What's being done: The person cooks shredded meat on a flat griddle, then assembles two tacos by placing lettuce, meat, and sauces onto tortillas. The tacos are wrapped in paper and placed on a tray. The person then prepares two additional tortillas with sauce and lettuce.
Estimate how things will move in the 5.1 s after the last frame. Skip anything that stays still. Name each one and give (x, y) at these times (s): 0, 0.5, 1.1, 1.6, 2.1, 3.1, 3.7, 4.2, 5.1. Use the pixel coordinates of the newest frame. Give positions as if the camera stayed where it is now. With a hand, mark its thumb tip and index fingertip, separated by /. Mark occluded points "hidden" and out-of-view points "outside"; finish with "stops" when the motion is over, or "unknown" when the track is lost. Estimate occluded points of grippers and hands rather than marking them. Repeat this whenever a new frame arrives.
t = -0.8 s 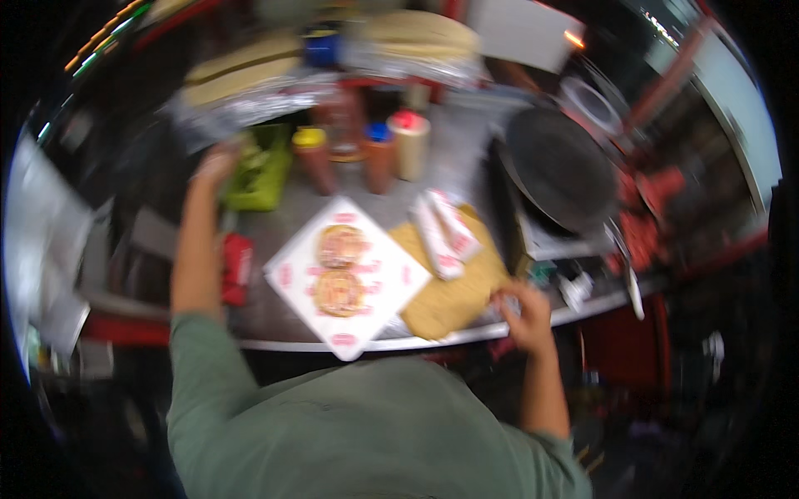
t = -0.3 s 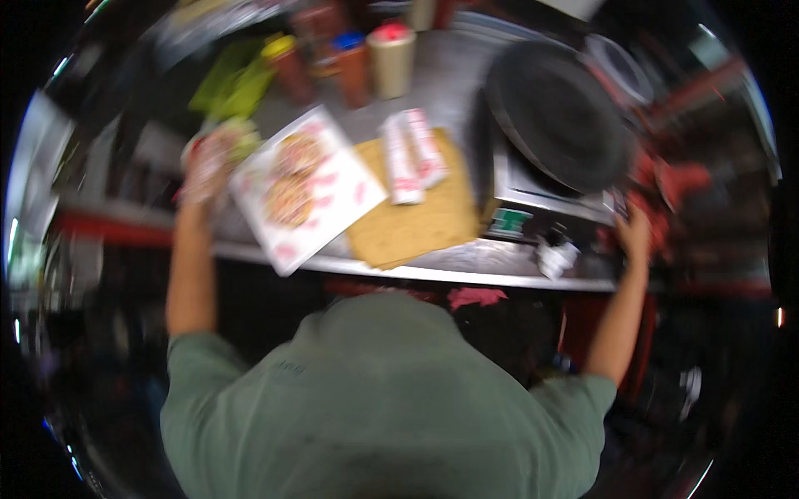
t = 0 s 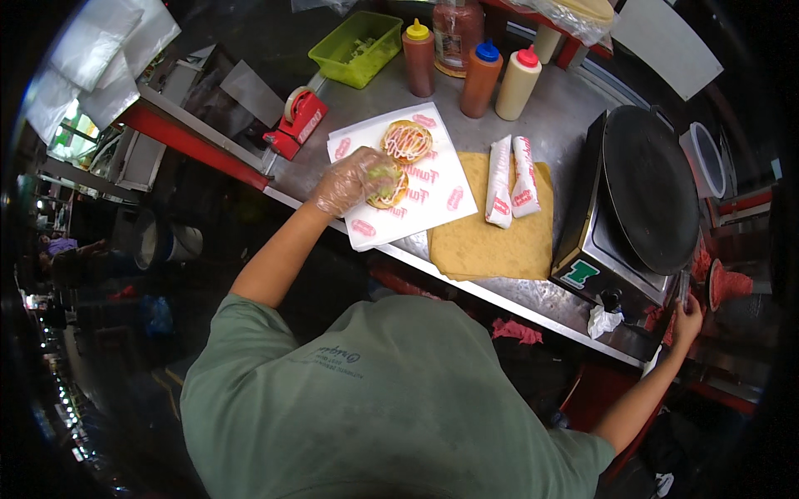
metal tongs: (683, 289) (406, 191) (424, 208) (696, 264) (698, 269) (710, 244) (458, 159) (375, 161) (708, 246)
portion of red shredded meat: hidden hidden hidden hidden (694, 232) (693, 216) (434, 149) (399, 169) (380, 169)
left hand: (389, 183)/(387, 164) (386, 157)/(394, 149) (377, 165)/(386, 155) (353, 141)/(355, 113) (399, 162)/(394, 126) (326, 185)/(315, 161) (394, 207)/(355, 141) (404, 217)/(382, 151) (384, 178)/(368, 148)
right hand: (679, 301)/(687, 296) (435, 240)/(446, 211) (436, 259)/(452, 234) (669, 275)/(667, 275) (675, 258)/(675, 260) (695, 247)/(688, 254) (494, 177)/(501, 182) (427, 175)/(449, 172) (692, 251)/(688, 248)

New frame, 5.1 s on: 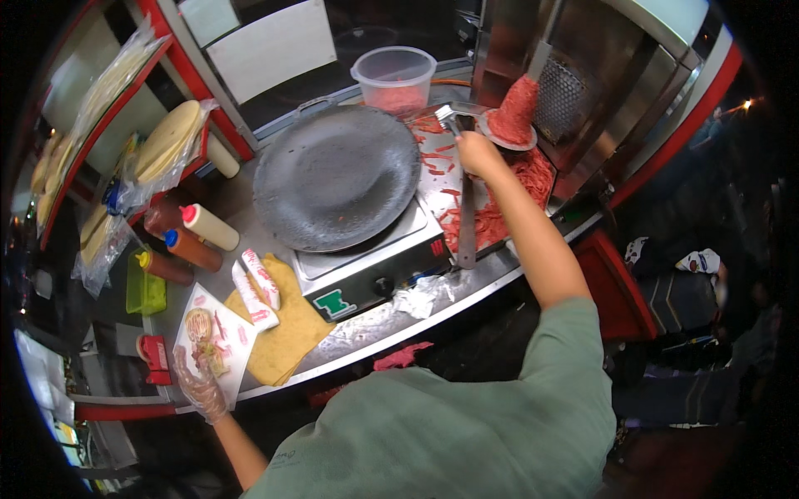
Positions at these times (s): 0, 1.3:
metal tongs: (452, 125) (342, 127)
portion of red shredded meat: (428, 122) (313, 121)
left hand: (202, 357)/(181, 347) (195, 392)/(176, 390)
right hand: (459, 142)/(460, 143) (365, 147)/(363, 138)

